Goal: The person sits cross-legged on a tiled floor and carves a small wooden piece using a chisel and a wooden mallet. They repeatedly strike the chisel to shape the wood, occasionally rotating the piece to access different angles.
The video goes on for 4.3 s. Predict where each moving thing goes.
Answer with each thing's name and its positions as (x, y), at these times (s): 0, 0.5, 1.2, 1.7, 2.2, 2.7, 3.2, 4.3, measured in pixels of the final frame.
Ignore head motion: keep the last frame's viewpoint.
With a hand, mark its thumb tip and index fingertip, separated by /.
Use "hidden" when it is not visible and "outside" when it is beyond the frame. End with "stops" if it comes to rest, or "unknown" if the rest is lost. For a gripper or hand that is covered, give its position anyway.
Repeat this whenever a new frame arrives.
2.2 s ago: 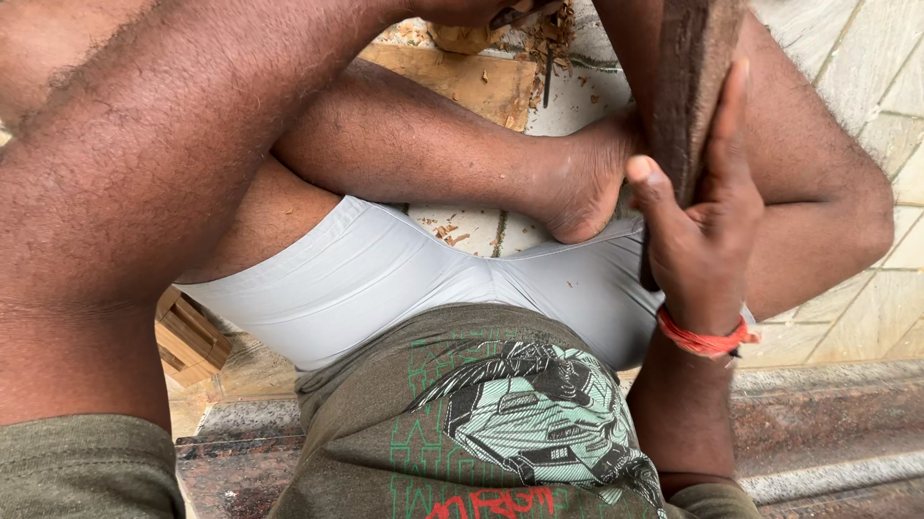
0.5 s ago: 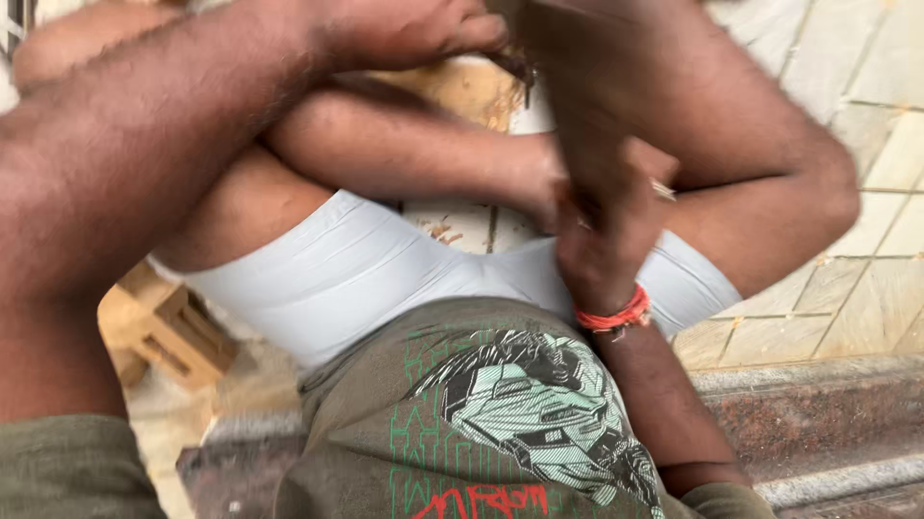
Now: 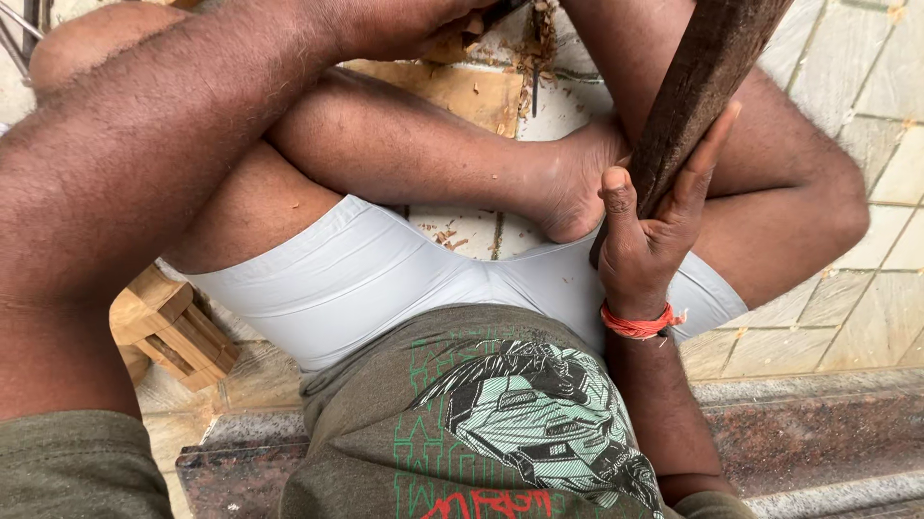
dark wooden mallet: (696, 94) (563, 63) (742, 110) (720, 117) (716, 105) (648, 36) (617, 36) (675, 35)
right hand: (609, 177)/(719, 131) (562, 183)/(641, 116) (702, 146)/(758, 102) (682, 141)/(739, 99) (658, 156)/(760, 81) (620, 112)/(698, 13) (610, 112)/(661, 18) (642, 113)/outside

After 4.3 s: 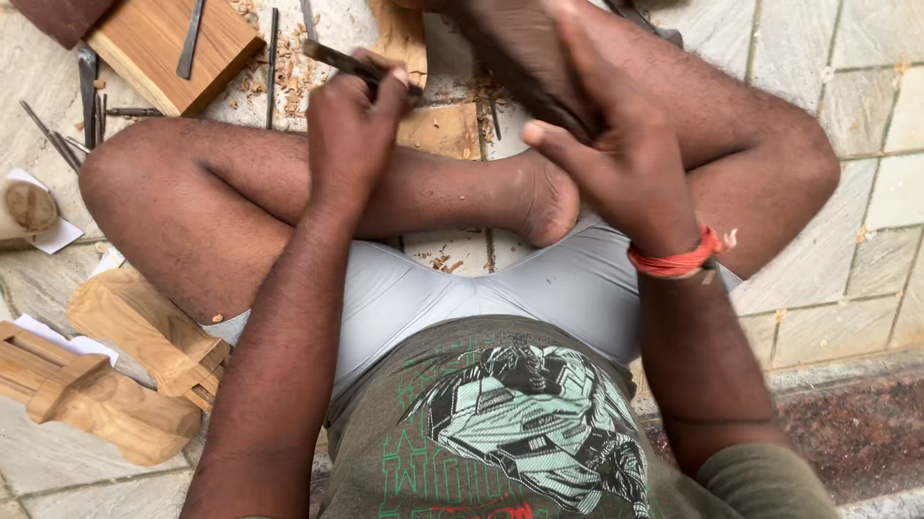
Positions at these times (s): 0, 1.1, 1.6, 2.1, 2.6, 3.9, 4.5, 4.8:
dark wooden mallet: (527, 61) (678, 49) (684, 42) (682, 48) (681, 50) (504, 208) (501, 210) (495, 186)
dark flat chisel: (358, 68) outside stops
thin metal chisel: (494, 112) (494, 112) hidden hidden hidden (388, 128) stops
left hand: (394, 78)/(393, 81) (409, 79)/(405, 88) (515, 125)/(506, 111) (515, 107)/(507, 104) (446, 86)/(456, 79) (385, 174)/(421, 161) (391, 171)/(426, 155) (389, 171)/(424, 154)
right hand: (529, 128)/(572, 4) (657, 92)/(663, 49) (654, 98)/(662, 49) (652, 102)/(661, 56) (659, 95)/(668, 43) (542, 162)/(539, 155) (532, 149)/(535, 148) (537, 147)/(540, 143)

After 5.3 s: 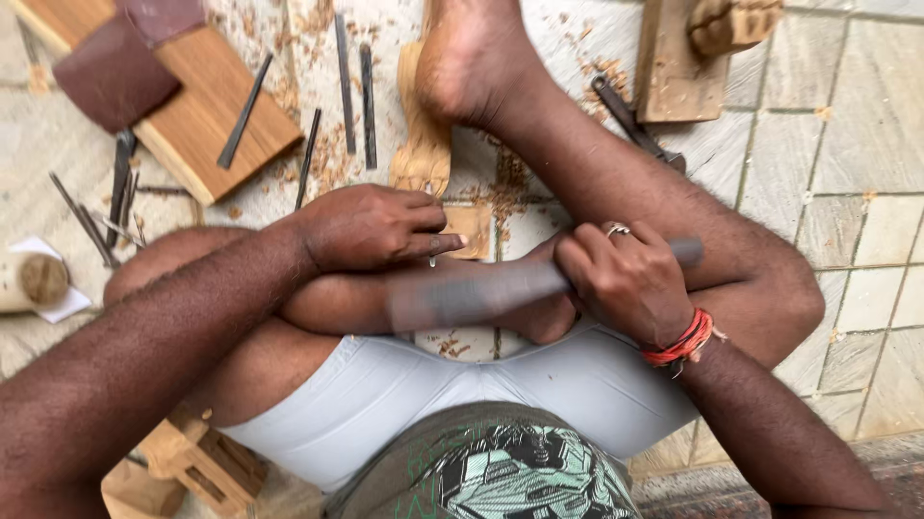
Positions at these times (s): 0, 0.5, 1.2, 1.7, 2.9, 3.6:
dark wooden mallet: (537, 283) (871, 263) (748, 289) (743, 272) (709, 275) (715, 272)
carved wooden paw leg: (423, 130) (423, 130) (457, 51) (393, 157) (405, 98) (446, 177)
small light wooden plank: (465, 231) (465, 231) (465, 231) (465, 231) hidden (464, 87)
left hand: (421, 245)/(461, 233) (395, 128)/(419, 118) (477, 56)/(473, 41) (421, 169)/(397, 156) (447, 87)/(418, 70) (458, 148)/(410, 151)
right hand: (573, 264)/(581, 258) (748, 329)/(773, 311) (690, 329)/(712, 326) (699, 308)/(720, 316) (683, 294)/(717, 303) (681, 288)/(707, 297)

